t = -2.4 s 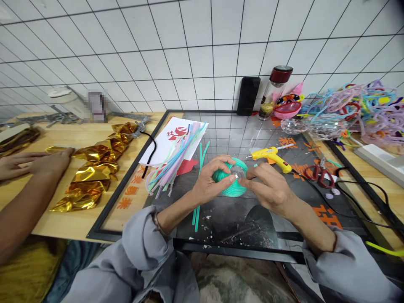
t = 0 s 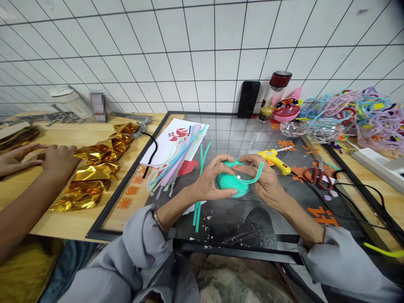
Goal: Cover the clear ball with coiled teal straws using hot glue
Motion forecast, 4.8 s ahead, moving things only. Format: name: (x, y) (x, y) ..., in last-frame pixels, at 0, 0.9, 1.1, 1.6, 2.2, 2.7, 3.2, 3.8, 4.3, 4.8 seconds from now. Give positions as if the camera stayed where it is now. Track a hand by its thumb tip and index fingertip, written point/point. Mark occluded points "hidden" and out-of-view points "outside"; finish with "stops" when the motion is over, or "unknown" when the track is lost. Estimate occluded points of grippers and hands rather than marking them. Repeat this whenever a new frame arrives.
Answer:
left hand: (237, 195)/(235, 177) (236, 190)/(235, 173) (238, 197)/(235, 173) (239, 197)/(236, 171) (240, 197)/(238, 171) (240, 195)/(238, 164) (244, 196)/(236, 159) (239, 193)/(234, 154) (240, 197)/(238, 161) (239, 194)/(237, 162)
right hand: (248, 172)/(232, 171) (248, 173)/(230, 164) (248, 174)/(231, 163) (247, 169)/(232, 160) stops

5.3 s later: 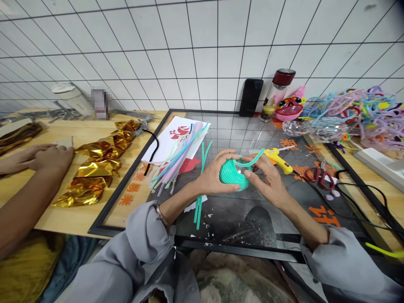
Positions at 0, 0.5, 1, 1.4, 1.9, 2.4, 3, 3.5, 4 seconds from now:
left hand: (240, 191)/(240, 160) (237, 178)/(237, 162) (233, 177)/(235, 163) (235, 177)/(235, 162) (233, 176)/(235, 162) (241, 186)/(235, 162) (240, 184)/(234, 161) (237, 180)/(230, 159) (236, 177)/(231, 158)
right hand: (244, 172)/(239, 161) (241, 176)/(237, 161) (240, 176)/(237, 160) (240, 175)/(237, 161) (241, 176)/(237, 162) (238, 175)/(237, 163) (236, 175)/(236, 162) (264, 159)/(276, 155) (270, 158)/(276, 159)

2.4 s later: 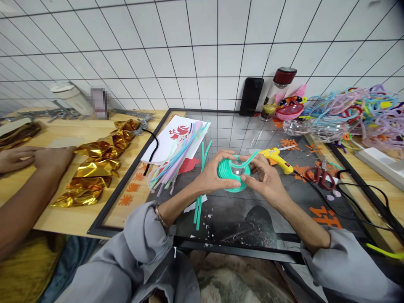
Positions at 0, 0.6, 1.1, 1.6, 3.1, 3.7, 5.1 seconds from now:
yellow hot glue gun: (275, 157) (275, 157) (270, 155) (273, 153) (266, 149) stops
left hand: (241, 187)/(235, 162) (240, 184)/(234, 161) (237, 180)/(230, 159) stops
right hand: (238, 175)/(237, 163) (236, 176)/(236, 162) (264, 159)/(276, 155) (270, 158)/(277, 158) (264, 156)/(270, 155) stops

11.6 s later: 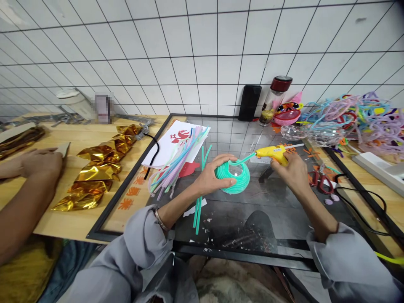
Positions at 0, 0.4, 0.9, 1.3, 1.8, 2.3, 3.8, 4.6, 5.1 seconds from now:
yellow hot glue gun: (275, 153) (269, 158) stops
right hand: (271, 160)/(277, 164) (266, 162)/(274, 163) (253, 173)/(242, 165) (253, 167)/(238, 166) (249, 169)/(239, 170) (245, 172)/(235, 173) stops

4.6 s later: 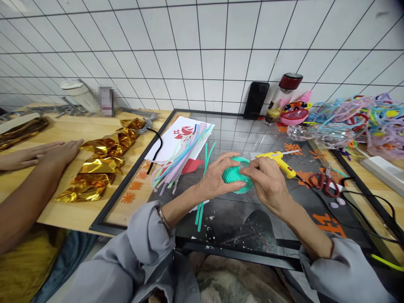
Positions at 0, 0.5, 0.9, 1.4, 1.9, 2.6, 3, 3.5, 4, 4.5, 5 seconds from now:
left hand: (245, 186)/(241, 167) (244, 186)/(241, 167) (243, 185)/(241, 167) (249, 200)/(242, 167) (243, 189)/(245, 166) stops
right hand: (250, 173)/(238, 173) (249, 174)/(239, 174) (248, 176)/(238, 175) (249, 176)/(238, 176) (247, 178)/(237, 175) (270, 189)/(273, 177) (258, 168)/(246, 159) (251, 169)/(240, 162) (250, 169)/(240, 162) (256, 173)/(247, 166) (249, 174)/(246, 172)

